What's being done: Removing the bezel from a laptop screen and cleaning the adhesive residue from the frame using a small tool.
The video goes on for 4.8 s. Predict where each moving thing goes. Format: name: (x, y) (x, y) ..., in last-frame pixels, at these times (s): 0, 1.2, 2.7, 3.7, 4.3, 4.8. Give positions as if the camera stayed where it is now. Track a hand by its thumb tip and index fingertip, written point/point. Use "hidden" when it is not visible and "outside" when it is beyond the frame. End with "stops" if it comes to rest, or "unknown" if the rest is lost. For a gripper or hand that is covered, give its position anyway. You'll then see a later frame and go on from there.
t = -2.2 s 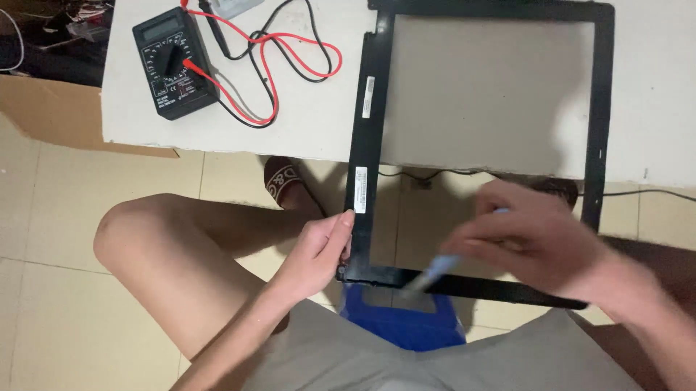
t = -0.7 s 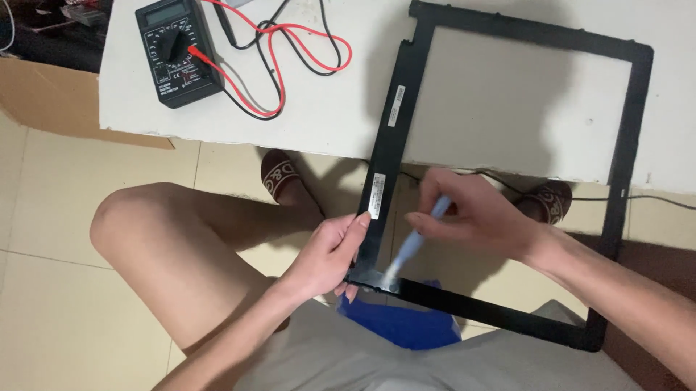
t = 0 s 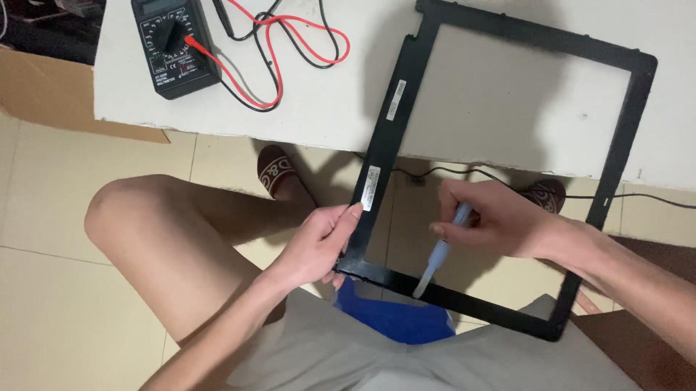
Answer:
black laptop screen bezel: (498, 168) (507, 149) (508, 162) (504, 139) (493, 135) (472, 127)
light blue scraping tool: (443, 248) (381, 229) (442, 252) (430, 206) (422, 204) (502, 220)
left hand: (351, 208)/(356, 243) (357, 209)/(364, 230) (361, 217)/(369, 237) (365, 220)/(372, 224) (357, 218)/(361, 218) (344, 210)/(353, 217)
right hand: (437, 231)/(449, 226) (388, 226)/(386, 218) (452, 247)/(452, 251) (433, 185)/(431, 182) (426, 183)/(429, 178) (503, 199)/(505, 197)

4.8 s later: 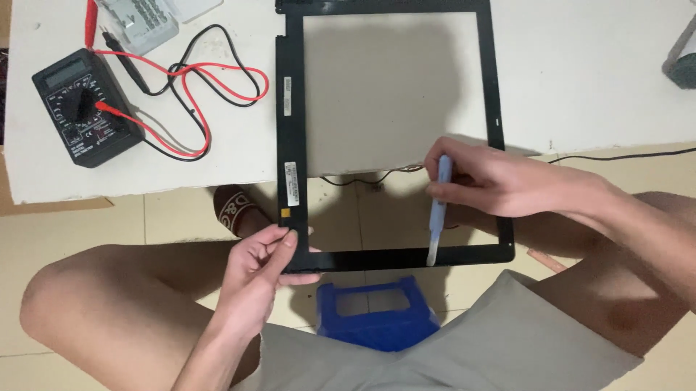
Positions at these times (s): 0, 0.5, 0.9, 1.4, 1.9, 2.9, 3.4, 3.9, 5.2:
black laptop screen bezel: (394, 130) (416, 133) (378, 130) (399, 123) (408, 112) (359, 117) (415, 79) (413, 99) (418, 94)
light blue scraping tool: (438, 210) (353, 216) (461, 204) (383, 203) (332, 195) (535, 19) (515, 153) (344, 18) (340, 4)
left hand: (293, 234)/(305, 239) (299, 236)/(311, 235) (272, 231)/(291, 229) (284, 227)/(298, 222) (303, 237)/(304, 233) (227, 203)/(312, 209) (306, 132)/(230, 50) (280, 163)/(295, 177) (306, 166)/(319, 195)
right hand: (434, 191)/(436, 188) (354, 197)/(357, 191) (455, 186)/(459, 183) (378, 193)/(382, 180) (332, 181)/(348, 172) (591, 2)/(548, 85) (558, 149)/(532, 184) (376, 33)/outside (378, 9)/outside

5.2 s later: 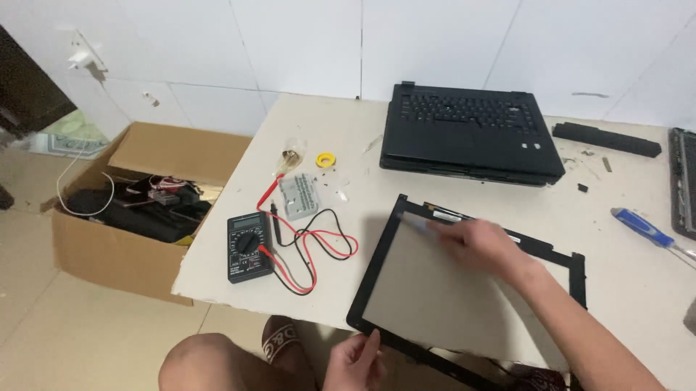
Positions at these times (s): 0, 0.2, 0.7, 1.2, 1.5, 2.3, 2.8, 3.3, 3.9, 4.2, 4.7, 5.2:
black laptop screen bezel: (473, 299) (471, 299) (472, 300) (473, 299) (471, 304) (472, 295) (472, 291) (466, 295) (475, 305) (470, 302) (484, 312) (485, 309)
light blue scraping tool: (422, 223) (429, 218) (417, 211) (407, 247) (412, 250) (387, 261) (381, 335) (477, 304) (619, 283) stops
white and silver cleaning brush: (691, 315) (691, 315) (691, 315) (691, 315) (691, 315) (691, 315) (691, 315) (691, 315) outside outside (462, 194) (455, 203)
left hand: (377, 329)/(383, 357) (378, 329)/(381, 359) (382, 331)/(380, 361) (384, 332)/(380, 363) (384, 336)/(381, 364) (386, 329)/(396, 358) (386, 340)/(392, 357) (401, 357)/(376, 378) (371, 261)/(359, 267) (370, 264)/(364, 277) (376, 282)/(366, 294) (373, 280)/(370, 296)
right hand: (449, 239)/(428, 226) (442, 228)/(425, 209) (429, 222)/(418, 203) (424, 263)/(411, 244) (431, 264)/(412, 249) (408, 287)/(396, 264) (409, 363)/(398, 348) (513, 320)/(486, 291) (691, 295)/outside outside (451, 190)/(474, 182) (443, 197)/(474, 192)

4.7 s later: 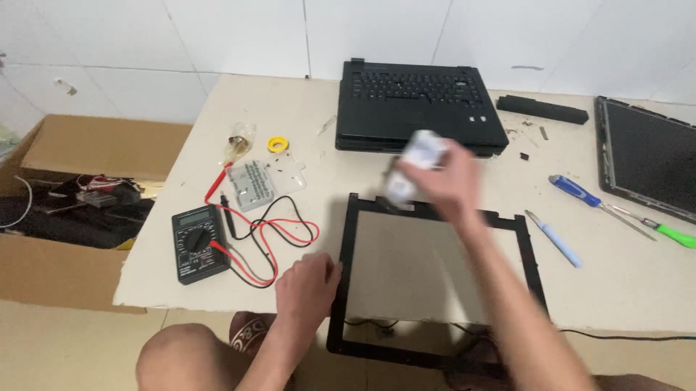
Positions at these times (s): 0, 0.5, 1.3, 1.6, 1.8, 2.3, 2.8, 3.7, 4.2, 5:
white and silver cleaning brush: (411, 169) (406, 179) (372, 162) (459, 190) (529, 195) (511, 193) (544, 220) (583, 214) (385, 232) (343, 212)
left hand: (334, 266)/(326, 280) (333, 265)/(330, 281) (329, 276)/(333, 282) (328, 274)/(332, 278) (326, 273)/(328, 279) (327, 266)/(322, 279) (327, 270)/(324, 279) (339, 261)/(323, 276) (377, 354)/outside (386, 323)/(393, 352)
right hand: (402, 166)/(423, 157) (395, 175)/(425, 167) (362, 164)/(387, 154) (450, 181)/(475, 178) (521, 187)/(552, 188) (507, 188)/(530, 183) (536, 231)/(535, 210) (580, 202)/(594, 205) (379, 229)/(396, 217) (343, 194)/(343, 185)

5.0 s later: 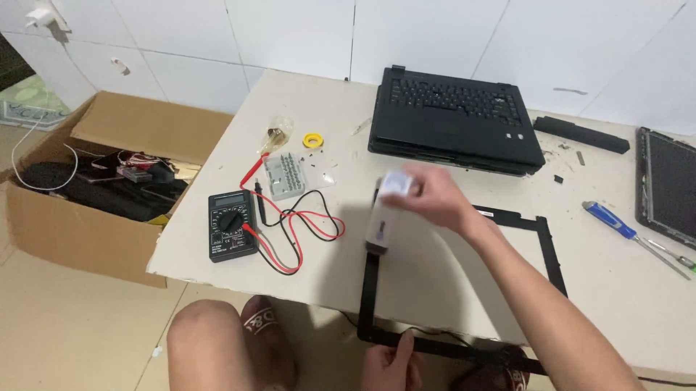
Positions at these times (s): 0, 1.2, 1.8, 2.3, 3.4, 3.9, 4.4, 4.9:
white and silver cleaning brush: (386, 212) (449, 191) (461, 189) (460, 187) (467, 190) (550, 193) (403, 179) (524, 214)
left hand: (408, 330)/(414, 360) (410, 330)/(415, 389) (414, 335)/(419, 377) (414, 335)/(414, 387) (379, 219)/(371, 222) (375, 222)/(368, 223) (374, 248)/(355, 240) (390, 232)/(379, 235)
right hand: (383, 196)/(382, 188) (441, 186)/(465, 184) (452, 185)/(478, 183) (454, 189)/(482, 180) (457, 189)/(485, 186) (541, 188)/(571, 186) (395, 182)/(418, 177) (520, 210)/(539, 207)

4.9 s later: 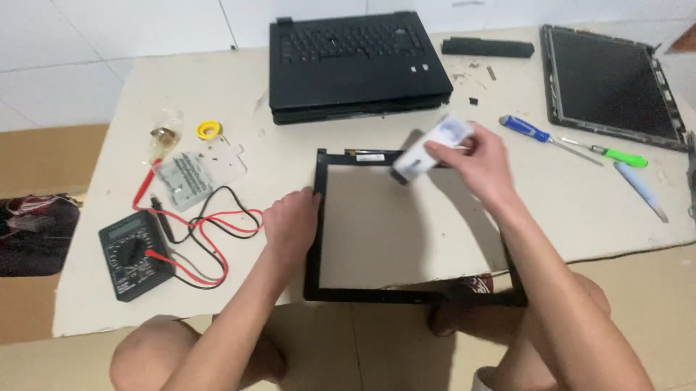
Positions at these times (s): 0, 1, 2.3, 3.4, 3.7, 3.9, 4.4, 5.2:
black laptop screen bezel: (408, 226) (398, 235) (387, 232) (393, 229) stops
white and silver cleaning brush: (431, 148) (506, 125) (502, 137) (509, 144) (500, 135) (505, 126) (549, 138) (504, 195)
left hand: (316, 201)/(307, 207) (299, 206)/(291, 218) (297, 218)/(281, 213) (300, 214)/(297, 202) (300, 215)/(297, 203) (298, 214)/(296, 200) (297, 213)/(295, 203) (296, 217)/(295, 206)
right hand: (426, 145)/(444, 137) (497, 130)/(523, 125) (500, 136)/(513, 136) (507, 137)/(522, 138) (493, 138)/(512, 126) (495, 132)/(509, 119) (535, 147)/(554, 140) (494, 186)/(515, 183)

